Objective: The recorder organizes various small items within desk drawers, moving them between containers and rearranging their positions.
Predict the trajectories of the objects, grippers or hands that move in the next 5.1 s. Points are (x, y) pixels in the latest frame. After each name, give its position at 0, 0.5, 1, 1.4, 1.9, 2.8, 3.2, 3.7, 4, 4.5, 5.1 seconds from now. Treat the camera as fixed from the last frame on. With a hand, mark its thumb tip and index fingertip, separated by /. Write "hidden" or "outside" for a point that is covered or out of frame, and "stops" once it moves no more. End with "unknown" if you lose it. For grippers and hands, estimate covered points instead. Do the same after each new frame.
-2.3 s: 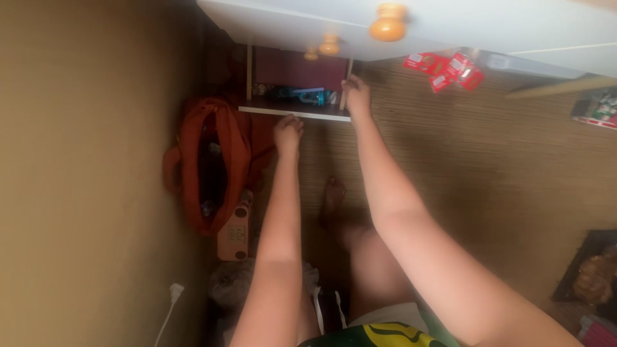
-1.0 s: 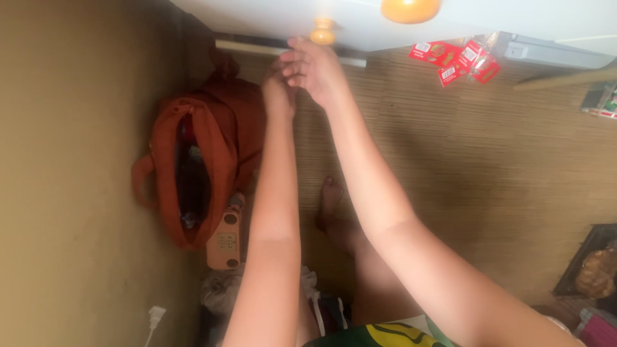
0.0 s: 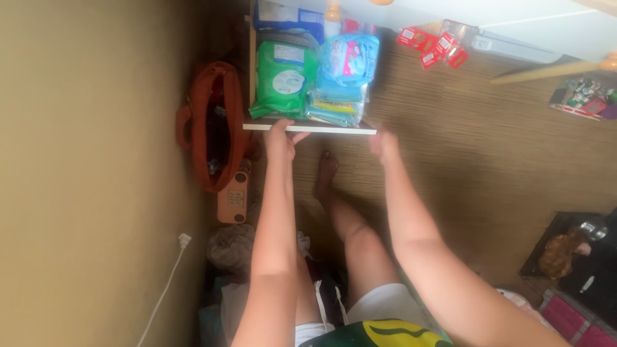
white-front wooden drawer of toiletries: (311, 72) (308, 76) (297, 84) (301, 85) (373, 171) outside outside hidden hidden hidden hidden
dark blue plastic pack: (289, 23) (289, 23) (289, 23) (289, 23) (289, 23) (289, 23) (289, 23) outside outside outside outside
left hand: (291, 121)/(293, 116) (282, 124)/(288, 123) (264, 103)/(272, 112) (270, 129)/(273, 129) (330, 268)/(336, 250) outside/(613, 346) outside unknown
right hand: (374, 125)/(367, 128) (359, 91)/(351, 93) (349, 87)/(341, 90) (350, 109)/(341, 111) (445, 200)/(434, 184) outside unknown

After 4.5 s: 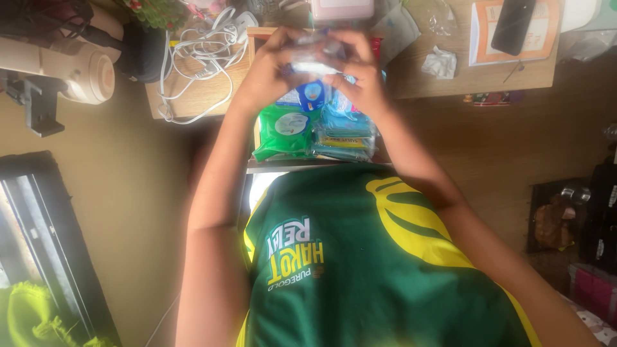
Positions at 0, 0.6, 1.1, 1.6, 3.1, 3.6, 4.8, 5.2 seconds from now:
dark blue plastic pack: (310, 82) (306, 84) (313, 62) (300, 42) (276, 65) (287, 48) (287, 70) (284, 64)
light blue and pink pack: (345, 104) (345, 104) (345, 104) (345, 104) (404, 49) (423, 58) stops
red plastic pack: (376, 46) (376, 46) (376, 46) (376, 46) (376, 46) (376, 46) (376, 46) (357, 68)
purple patterned pouch: hidden hidden (299, 90) (299, 90) hidden hidden (400, 22) (400, 26)
left hand: (311, 85)/(321, 40) (320, 81)/(306, 67) (258, 112)/(243, 112) (270, 113)/(259, 109) (328, 62)/(331, 45) (294, 49)/(278, 14) (340, 62)/(335, 52) (337, 54)/(339, 40)
right hand: (323, 82)/(319, 59) (326, 78)/(324, 69) (346, 51)/(351, 45) (348, 42)/(360, 37) (393, 57)/(409, 33) (316, 78)/(314, 71) (417, 18)/(415, 12) (363, 78)/(378, 68)

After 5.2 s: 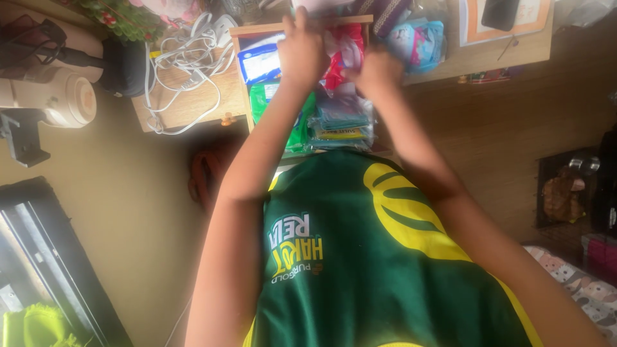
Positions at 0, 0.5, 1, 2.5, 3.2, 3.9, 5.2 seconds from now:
red plastic pack: (344, 56) (393, 44) (329, 60) hidden hidden outside hidden
stack of white wrapped pads: hidden hidden hidden (404, 67) (325, 62) (340, 51) (330, 66)
left hand: (318, 45)/(319, 30) (320, 59)/(315, 40) (295, 44)/(297, 38) (317, 65)/(322, 40) (304, 66)/(291, 38) (314, 62)/(317, 23) (299, 65)/(305, 44)
right hand: (350, 67)/(366, 54) (427, 34)/(425, 29) (362, 68)/(370, 62) (413, 83)/(419, 50) (343, 54)/(330, 41) (371, 32)/(377, 13) (338, 81)/(335, 71)

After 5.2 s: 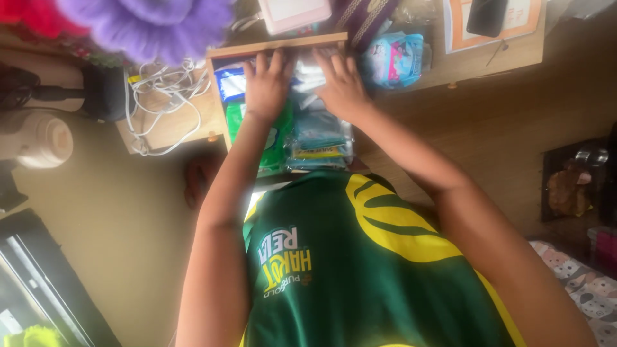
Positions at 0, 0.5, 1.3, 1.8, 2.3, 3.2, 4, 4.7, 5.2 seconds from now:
dark blue plastic pack: (239, 82) (282, 67) (254, 75) (251, 69) (265, 56) (276, 72) stops
green wipes pack: (268, 137) (268, 137) (268, 137) (268, 137) (268, 137) (264, 133) (276, 133) (271, 130) (277, 128)
stack of white wrapped pads: (310, 79) (330, 76) (316, 91) (319, 106) stops
small white liner packet with teal tab: hidden hidden hidden (344, 67) (305, 58) (330, 68) (323, 86) (316, 105) hidden
left hand: (282, 76)/(287, 54) (271, 77)/(271, 42) (306, 63)/(307, 49) (309, 52)/(304, 34) (264, 59)/(265, 46) (250, 108)/(251, 97) (274, 118)/(287, 105) (294, 122)/(299, 119) (283, 134)/(296, 128)
right hand: (322, 92)/(319, 82) (333, 84)/(338, 77) (322, 101)/(325, 95) (351, 75)/(351, 69) (315, 65)/(309, 59) (340, 72)/(338, 56) (320, 117)/(317, 118) (323, 95)/(317, 100) (296, 122)/(298, 119)

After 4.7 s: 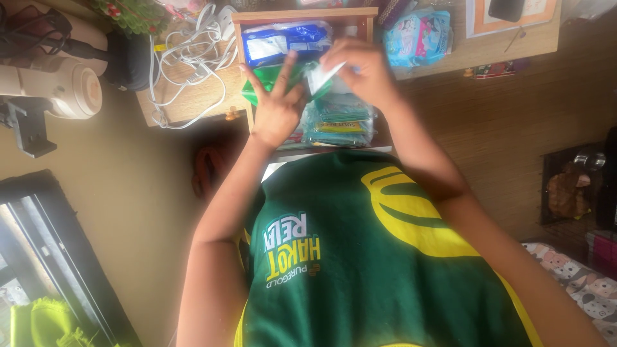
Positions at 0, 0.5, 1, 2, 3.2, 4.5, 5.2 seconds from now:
green wipes pack: (284, 83) (281, 84) (290, 81) (301, 83) (298, 87) (290, 86) (279, 99)
large white flat pads: hidden hidden hidden hidden (414, 20) (431, 30) (332, 42)
left hand: (300, 97)/(305, 94) (288, 109)/(302, 102) (288, 114)/(302, 110) (299, 106)/(303, 92) (298, 106)/(300, 97) (296, 104)/(311, 96) (314, 126)/(313, 114)
right hand: (333, 66)/(327, 69) (303, 95)/(305, 91) (309, 84)/(305, 87) (416, 49)/(447, 16) (414, 15)/(417, 9) (426, 57)/(426, 31) (343, 47)/(341, 41)

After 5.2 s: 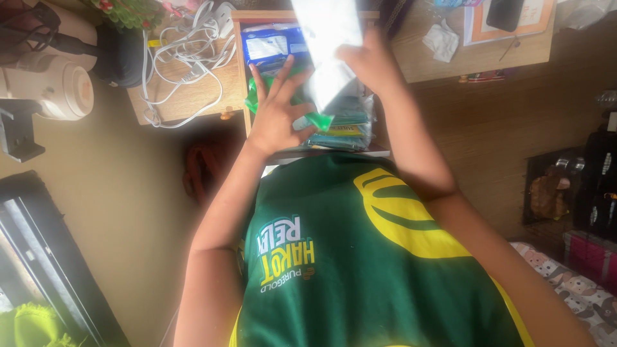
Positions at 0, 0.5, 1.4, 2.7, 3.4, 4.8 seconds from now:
green wipes pack: (280, 100) (274, 91) (298, 59) (278, 96) (277, 83) (269, 89)
large white flat pads: (330, 46) (301, 51) (376, 19) (355, 21) (322, 41) (348, 56)
left hand: (311, 128)/(310, 117) (308, 99)/(304, 95) (279, 75)/(286, 56) (286, 109)/(252, 80) (274, 84)/(248, 77) (326, 68)/(327, 63)
right hand: (341, 52)/(338, 46) (324, 67)/(325, 57) (359, 40)/(350, 38) (338, 53)/(329, 46) (320, 69)/(312, 62) (363, 69)/(372, 62)

